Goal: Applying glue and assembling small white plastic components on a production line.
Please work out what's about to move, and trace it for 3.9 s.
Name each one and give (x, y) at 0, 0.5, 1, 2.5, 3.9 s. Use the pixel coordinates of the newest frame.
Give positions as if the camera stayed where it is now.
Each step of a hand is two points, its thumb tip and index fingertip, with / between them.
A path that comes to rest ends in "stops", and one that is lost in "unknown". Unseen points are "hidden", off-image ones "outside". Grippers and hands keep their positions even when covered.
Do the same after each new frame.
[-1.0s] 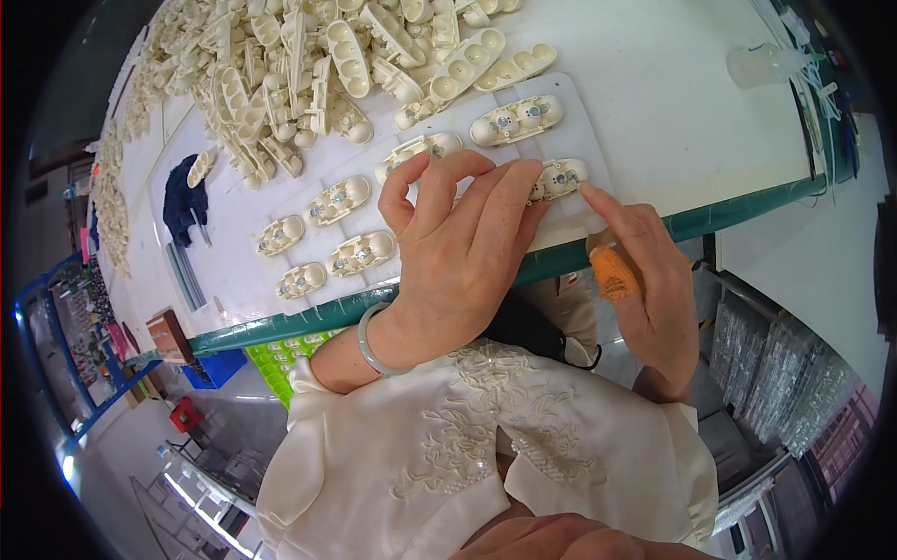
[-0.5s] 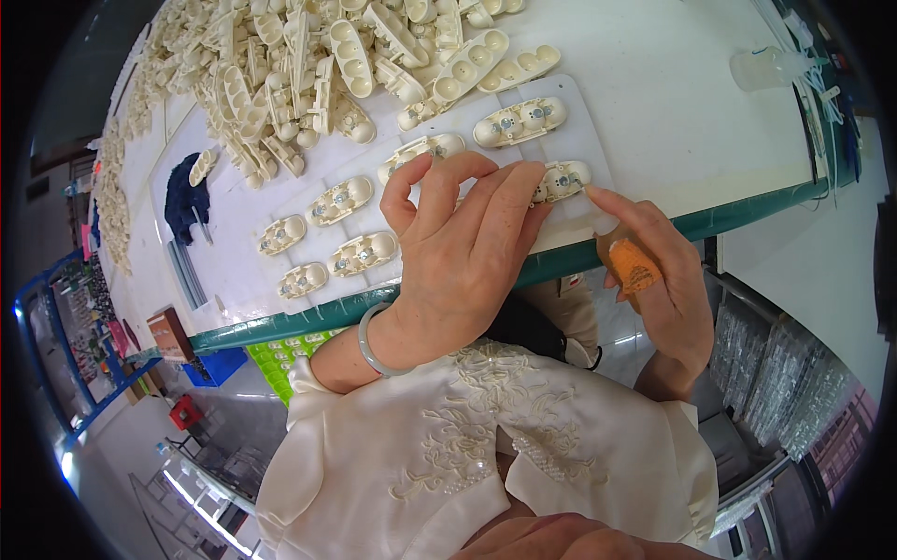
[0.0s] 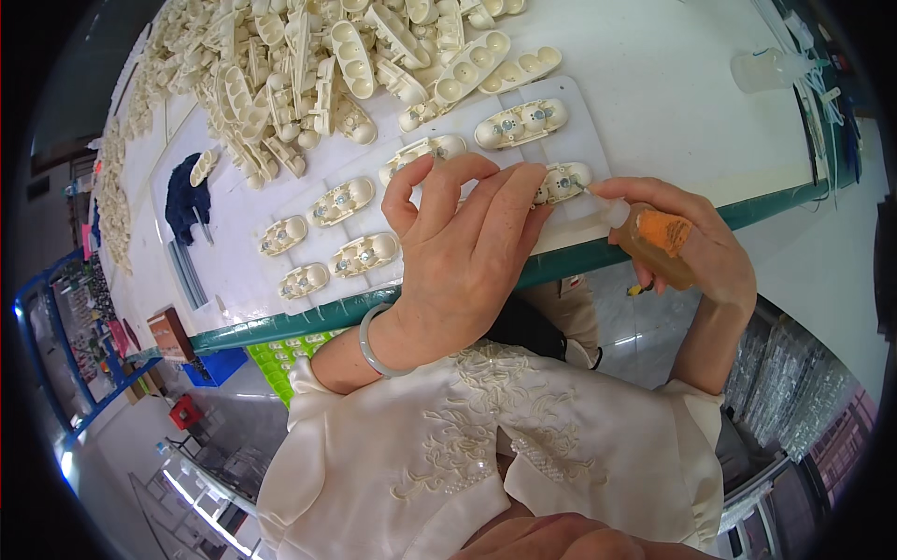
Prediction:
small amber glue bottle: (653, 245) (663, 242) (754, 145) (681, 21) (681, 21)
white oval plastic assembly: (283, 235) (283, 235) (283, 235) (186, 358) (354, 438)
white oval plastic assembly: (303, 281) (303, 281) (303, 281) (389, 361) hidden
left hand: (529, 212)/(536, 172) (534, 210)/(542, 170) (510, 231)/(510, 169) (196, 376)/(177, 357) (355, 433)/(354, 444)
right hand: (660, 230)/(598, 193) (674, 227)/(609, 196) (728, 143)/(766, 102) (421, 361)/(382, 336) (390, 291)/(389, 283)

